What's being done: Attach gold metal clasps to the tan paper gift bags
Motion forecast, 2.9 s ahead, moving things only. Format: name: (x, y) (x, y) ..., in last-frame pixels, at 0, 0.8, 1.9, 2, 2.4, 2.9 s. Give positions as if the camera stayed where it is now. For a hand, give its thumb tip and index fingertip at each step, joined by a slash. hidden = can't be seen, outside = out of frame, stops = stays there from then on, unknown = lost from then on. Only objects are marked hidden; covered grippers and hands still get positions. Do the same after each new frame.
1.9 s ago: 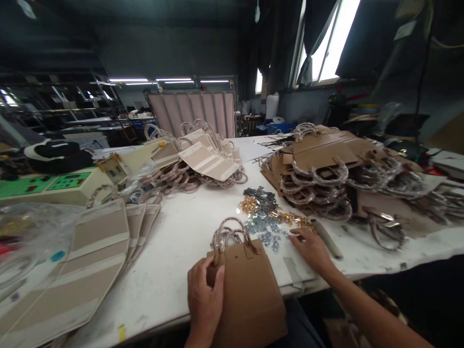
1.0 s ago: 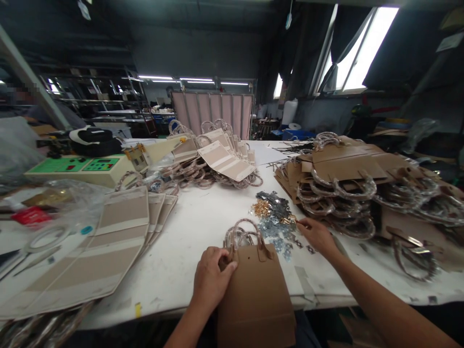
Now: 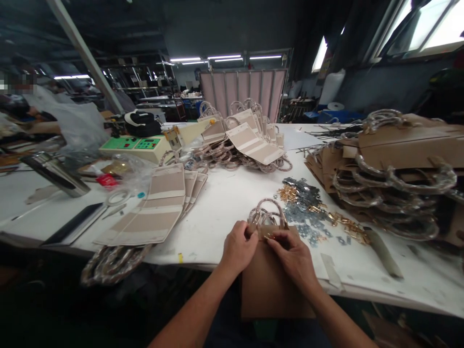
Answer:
small gold metal clasp: (266, 236) (256, 236) (258, 235) (258, 237) (257, 237) (254, 237)
left hand: (254, 232)/(250, 236) (246, 234)/(240, 222) (246, 236)/(249, 236) (247, 237)/(250, 237) (251, 237)/(256, 230) (250, 236)/(253, 231)
right hand: (270, 239)/(271, 235) (257, 239)/(259, 243) (258, 240)/(262, 247) (258, 241)/(262, 247) (257, 240)/(258, 240) (257, 239)/(254, 241)

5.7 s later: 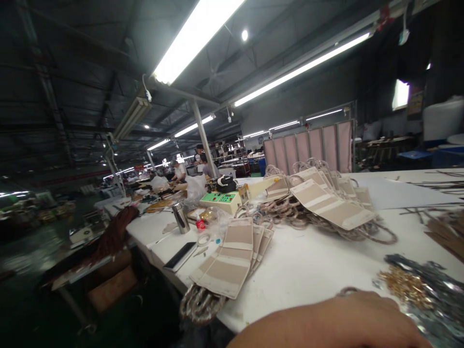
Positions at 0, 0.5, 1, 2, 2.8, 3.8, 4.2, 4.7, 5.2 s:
gold twist-lock clasp: hidden hidden hidden hidden hidden hidden hidden (416, 287) (382, 340)

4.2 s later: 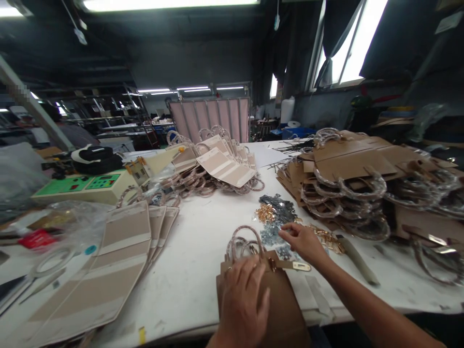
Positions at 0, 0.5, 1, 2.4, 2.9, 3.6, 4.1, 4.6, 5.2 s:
tan bag with wrapped handles: (267, 304) (257, 297) (259, 316) (259, 316) (259, 316) (259, 316) (259, 316) (259, 316) (259, 330)
gold twist-lock clasp: hidden (269, 220) (248, 280) hidden hidden (250, 322) (247, 319) (244, 314) (235, 309)
left hand: (261, 288)/(265, 264) (260, 321)/(265, 307) (245, 289)/(249, 276) unknown
right hand: (279, 231)/(279, 233) (268, 221)/(271, 222) (249, 298)/(246, 298) unknown

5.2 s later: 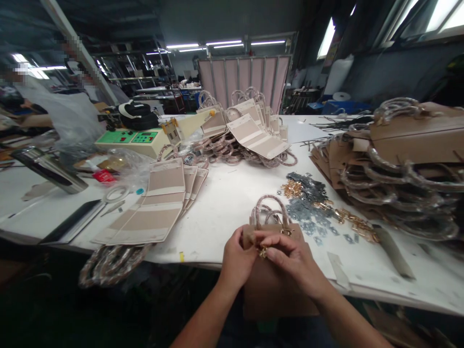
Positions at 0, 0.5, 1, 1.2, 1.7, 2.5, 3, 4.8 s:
tan bag with wrapped handles: (276, 276) (281, 266) (281, 263) (280, 263) (279, 265) (279, 264) (280, 265) (149, 249)
gold twist-lock clasp: (263, 253) (289, 231) (282, 229) (278, 230) (277, 230) (277, 232) (276, 233) hidden
left hand: (262, 243)/(252, 227) (271, 228)/(264, 225) (256, 219)/(274, 226) (256, 220)/(273, 225) (255, 221)/(269, 224) stops
right hand: (268, 250)/(263, 248) (294, 234)/(286, 229) (288, 232)/(278, 226) (282, 233)/(275, 229) (285, 234)/(274, 230) (281, 235)/(275, 235) (279, 235)/(275, 233) (165, 315)/(140, 260)

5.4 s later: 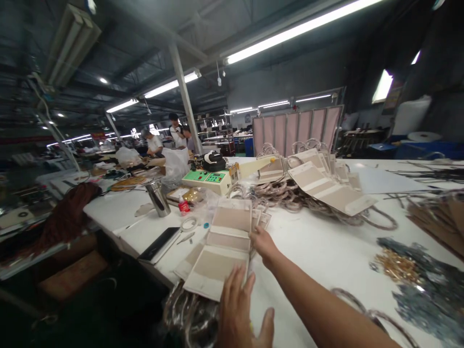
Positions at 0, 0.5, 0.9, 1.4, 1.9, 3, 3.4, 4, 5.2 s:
small gold metal clasp: hidden hidden hidden hidden hidden outside (461, 338) outside (360, 328)
left hand: (260, 312)/(256, 280) outside outside (357, 325)/(331, 294) outside/(380, 336) (363, 321)/(357, 319) (361, 324)/(360, 330) (355, 328)/(364, 337) (356, 322)/(351, 313)
right hand: (249, 226)/(245, 215) (397, 347)/(385, 325) outside outside/(445, 346) outside/(461, 339) outside outside/(449, 320) outside/(372, 344) (362, 334)/outside

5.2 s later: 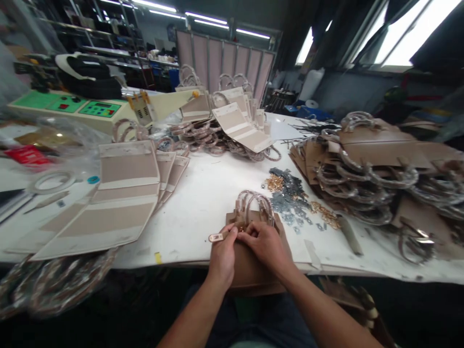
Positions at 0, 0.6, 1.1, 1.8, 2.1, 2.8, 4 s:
stack of tan bags with wrapped handles: (252, 253) (266, 254) (275, 249) (270, 255) (275, 253) (269, 255) (278, 257)
small gold metal clasp: hidden (317, 206) (316, 210) (296, 223) (287, 229) (286, 234) (293, 237)
left hand: (238, 228)/(238, 223) (251, 228)/(235, 211) (284, 229)/(292, 217) (300, 231)/(303, 225) (308, 213)/(305, 225) (277, 235)/(275, 223) (291, 231)/(292, 228)
right hand: (241, 233)/(249, 241) (317, 209)/(316, 205) (317, 215)/(310, 208) (286, 246)/(280, 241) (290, 234)/(286, 233) (290, 235)/(285, 232) (296, 242)/(293, 241)

